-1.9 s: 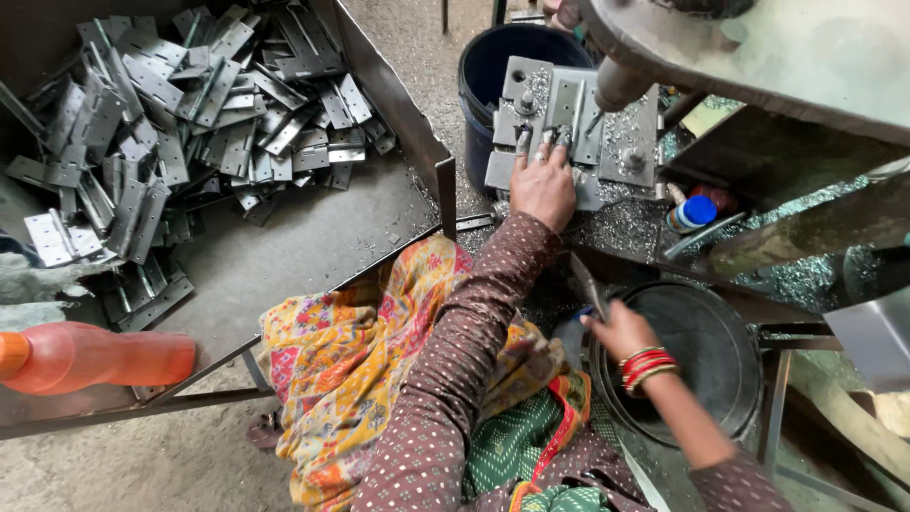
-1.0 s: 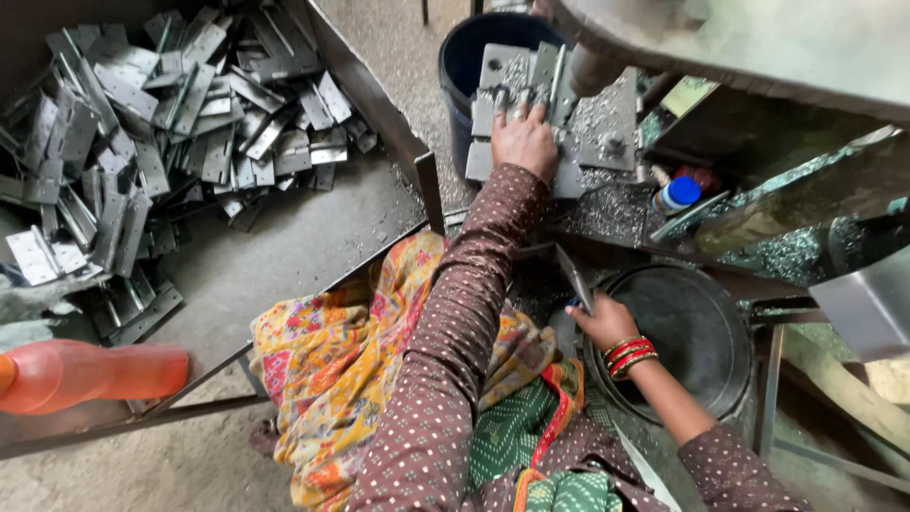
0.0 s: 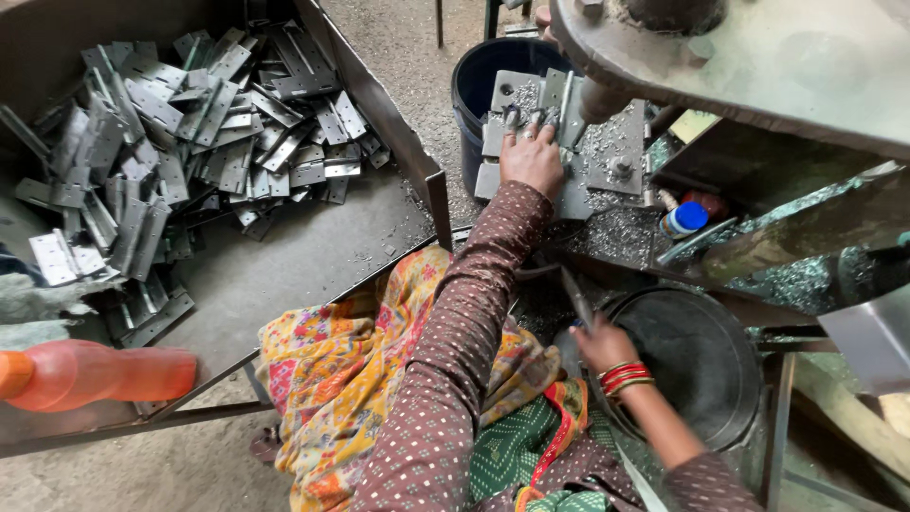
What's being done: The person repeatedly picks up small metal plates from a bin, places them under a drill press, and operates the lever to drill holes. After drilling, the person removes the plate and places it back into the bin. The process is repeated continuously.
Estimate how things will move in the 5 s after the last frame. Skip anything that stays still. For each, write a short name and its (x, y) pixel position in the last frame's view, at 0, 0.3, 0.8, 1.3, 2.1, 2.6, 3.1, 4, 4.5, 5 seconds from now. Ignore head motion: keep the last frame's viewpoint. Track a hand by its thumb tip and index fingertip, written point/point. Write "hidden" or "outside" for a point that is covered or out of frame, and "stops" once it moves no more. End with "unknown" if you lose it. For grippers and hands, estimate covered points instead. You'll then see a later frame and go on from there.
drill press lever handle: (577, 299) (590, 281) (586, 275) (586, 281) (579, 301) (582, 296) (581, 298) (589, 284) (577, 300) (579, 300)
steel hinge plate: (563, 108) (558, 138) (574, 205) (533, 171) (557, 166) (558, 167) (557, 146) (563, 133) (564, 131) (564, 107)
left hand: (550, 151)/(549, 156) (544, 187)/(543, 192) (563, 211)/(558, 208) (547, 201)/(507, 181) (556, 199)/(548, 186) (553, 204)/(547, 191) (549, 192)/(549, 189) (581, 208)/(561, 193) (552, 181)/(552, 175) (551, 160)/(552, 163)
right hand: (568, 326)/(588, 328) (585, 306)/(614, 307) (580, 303)/(609, 303) (578, 306)/(608, 309) (570, 327)/(593, 321) (575, 325)/(598, 325) (576, 326)/(601, 327) (582, 316)/(611, 316) (569, 331)/(590, 327) (570, 324)/(594, 322)

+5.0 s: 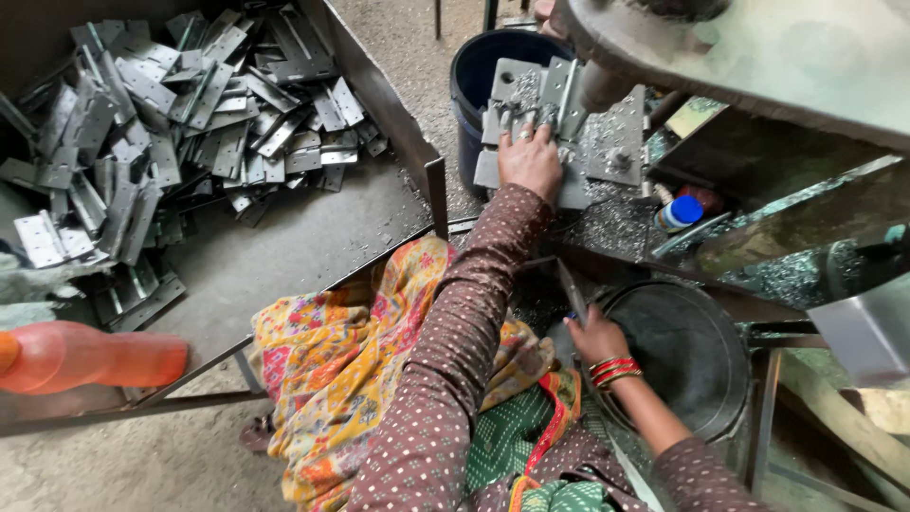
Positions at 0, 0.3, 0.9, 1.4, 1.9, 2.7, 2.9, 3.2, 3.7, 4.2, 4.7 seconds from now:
drill press lever handle: (573, 293) (579, 291) (623, 273) (642, 296) (616, 270) (584, 268) (579, 267) (578, 272) (568, 290) stops
steel hinge plate: (340, 148) (340, 148) (340, 148) (358, 155) (343, 216) (495, 209) (553, 174) (551, 167) (553, 156) (554, 135) (560, 116)
left hand: (549, 152)/(549, 155) (571, 176)/(556, 169) (389, 192)/(371, 165) (380, 165)/(373, 148) (350, 226)/(353, 216) (504, 253)/(505, 239) (564, 220)/(566, 204) (538, 205)/(536, 191) (537, 204)/(532, 196) (542, 177)/(537, 169) (551, 166)/(546, 163)
right hand: (564, 317)/(587, 315) (573, 315)/(595, 316) (613, 298)/(640, 303) (634, 323)/(657, 326) (608, 295)/(633, 300) (577, 295)/(604, 295) (574, 296)/(599, 297) (571, 299)/(596, 301) (559, 316)/(581, 313) stops

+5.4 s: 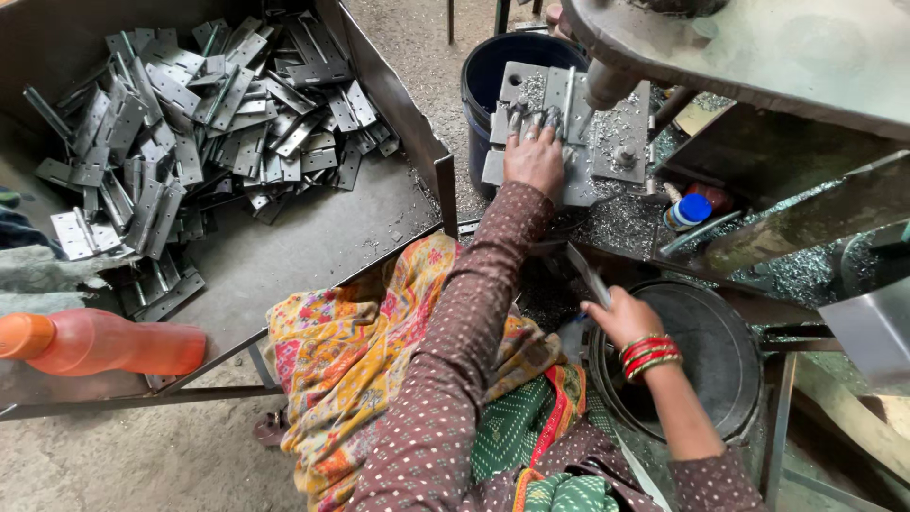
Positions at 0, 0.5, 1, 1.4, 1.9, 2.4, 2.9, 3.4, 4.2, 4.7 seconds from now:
drill press lever handle: (590, 277) (588, 269) (589, 273) (592, 273) (588, 280) (582, 289) (584, 289) (585, 288) (593, 278) (616, 271)
steel hinge plate: (566, 105) (587, 209) (538, 152) (566, 155) (568, 156) (563, 155) (564, 135) (568, 120) (570, 100) (568, 96)
left hand: (557, 149)/(556, 147) (567, 219)/(571, 208) (551, 177)/(520, 157) (562, 188)/(558, 176) (558, 191)/(555, 179) (552, 194)/(548, 185) (556, 184)/(550, 182) (566, 174)/(561, 175) (564, 156)/(558, 156) (467, 210)/(461, 183)
right hand: (588, 308)/(611, 313) (582, 298)/(611, 299) (584, 300)/(610, 305) (588, 301)/(614, 305) (584, 310)/(608, 310) (576, 313)/(595, 309) (574, 314)/(598, 317) (579, 314)/(599, 311) (586, 307)/(613, 309) (608, 296)/(634, 305)

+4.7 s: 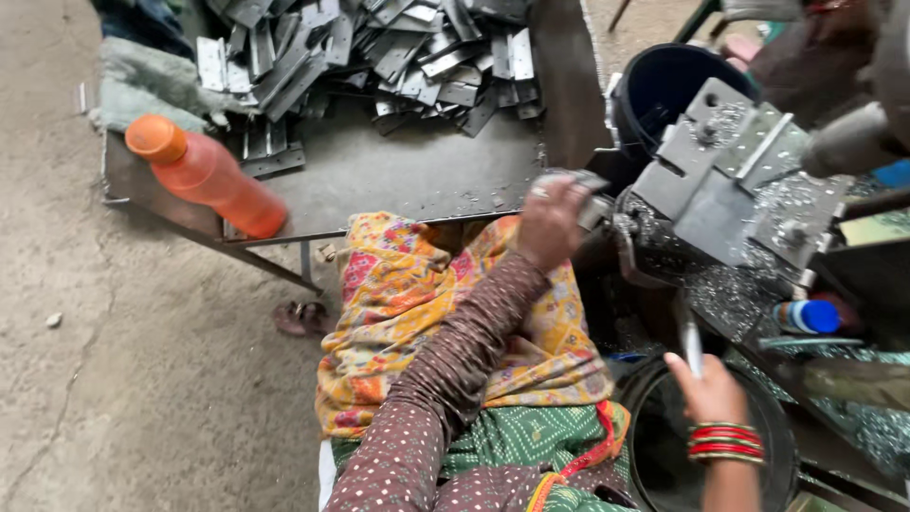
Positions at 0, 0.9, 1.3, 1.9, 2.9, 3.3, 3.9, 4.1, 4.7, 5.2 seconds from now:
drill press lever handle: (688, 336) (726, 374) (703, 338) (682, 321) (670, 329) (670, 327) (677, 329) (645, 341) stops
steel hinge plate: (458, 90) (463, 101) (459, 151) (586, 137) (694, 226) (715, 236) (729, 209) (732, 208) (734, 186) (746, 171)
left hand: (583, 210)/(592, 182) (481, 123)/(482, 99) (456, 160)/(453, 146) (547, 142)/(549, 133) (658, 284)/(658, 254) (649, 281)/(658, 263) (685, 248)/(685, 228) (687, 244)/(689, 224) (691, 219)/(691, 203) (704, 209)/(702, 199)
right hand: (669, 355)/(688, 375) (704, 396)/(728, 417) (682, 356)/(705, 380) (666, 339)/(683, 361) (652, 341)/(673, 359) (648, 346)/(675, 363) (660, 350)/(689, 368) (629, 363)/(655, 375) (623, 362)/(645, 370) (624, 362)/(648, 368)

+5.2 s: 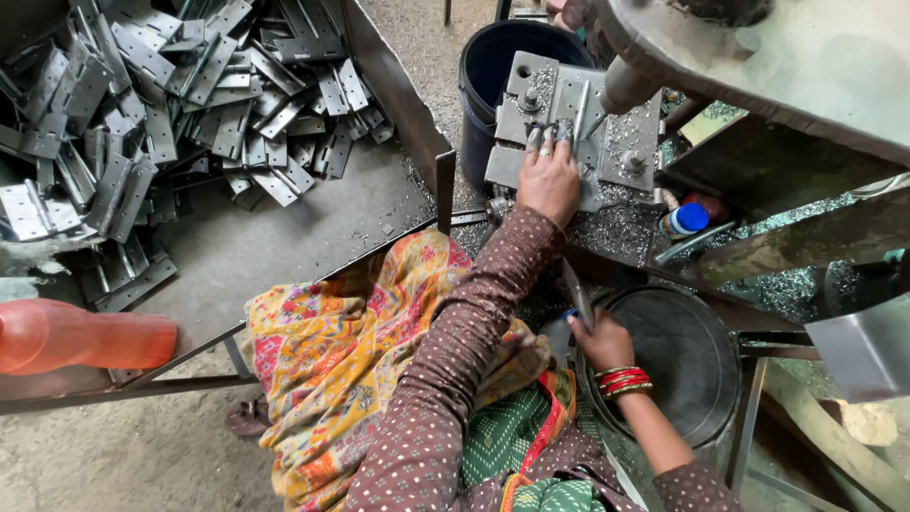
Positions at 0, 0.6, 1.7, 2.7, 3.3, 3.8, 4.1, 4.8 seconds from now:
drill press lever handle: (579, 296) (575, 296) (581, 275) (581, 281) (580, 278) (583, 275) (571, 291) (585, 286)
steel hinge plate: (577, 118) (576, 121) (574, 211) (564, 160) (564, 141) (569, 122) (572, 116) (576, 90)
left hand: (567, 160)/(563, 151) (563, 173)/(561, 163) (562, 234)/(565, 220) (568, 200)/(548, 171) (576, 176)/(554, 162) (557, 167)/(557, 155) (559, 171)/(559, 161) (533, 193)/(528, 166)
right hand: (566, 319)/(589, 315) (567, 320)/(589, 321) (577, 299)/(599, 305) (577, 303)/(600, 311) (579, 313)/(601, 313) (581, 309)/(606, 308) (559, 318)/(581, 318) (572, 316)/(587, 318)

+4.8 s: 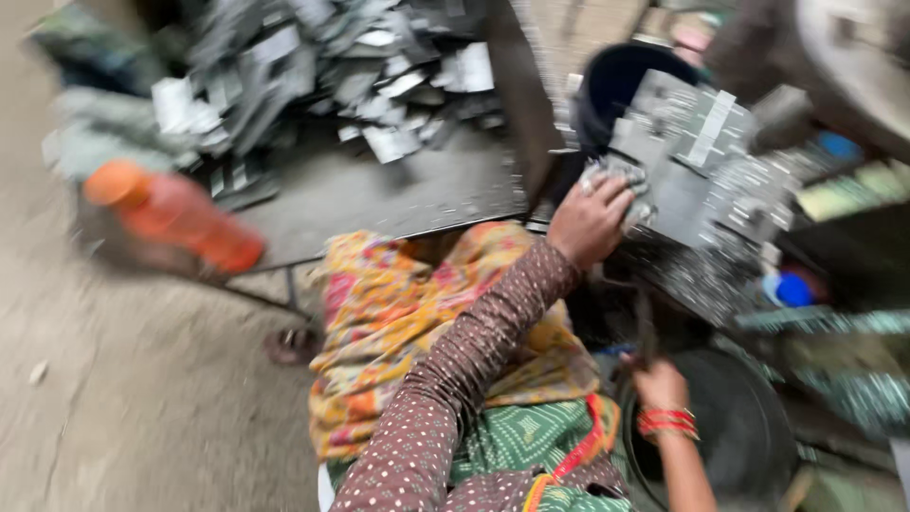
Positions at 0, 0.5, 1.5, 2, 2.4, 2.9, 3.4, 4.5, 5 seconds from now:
drill press lever handle: (644, 327) (703, 331) (660, 315) (650, 315) (664, 316) (644, 323) (647, 321) (629, 330) (632, 329)
steel hinge plate: (391, 141) (398, 142) (596, 182) (674, 219) (680, 204) (688, 190) (692, 164) (705, 154) (708, 135)
left hand: (631, 217)/(635, 190) (398, 145)/(381, 150) (567, 211)/(572, 205) (640, 267)/(614, 223) (675, 251)/(652, 230) (658, 235)/(657, 214) (665, 205)/(663, 192) (661, 205)/(664, 194) (665, 183)/(666, 181)
right hand: (623, 353)/(636, 360) (682, 358)/(707, 373) (642, 336)/(665, 351) (632, 343)/(662, 352) (645, 338)/(677, 351) (630, 352)/(652, 362) (636, 352)/(663, 364) (619, 350)/(640, 359) (618, 353)/(640, 359)

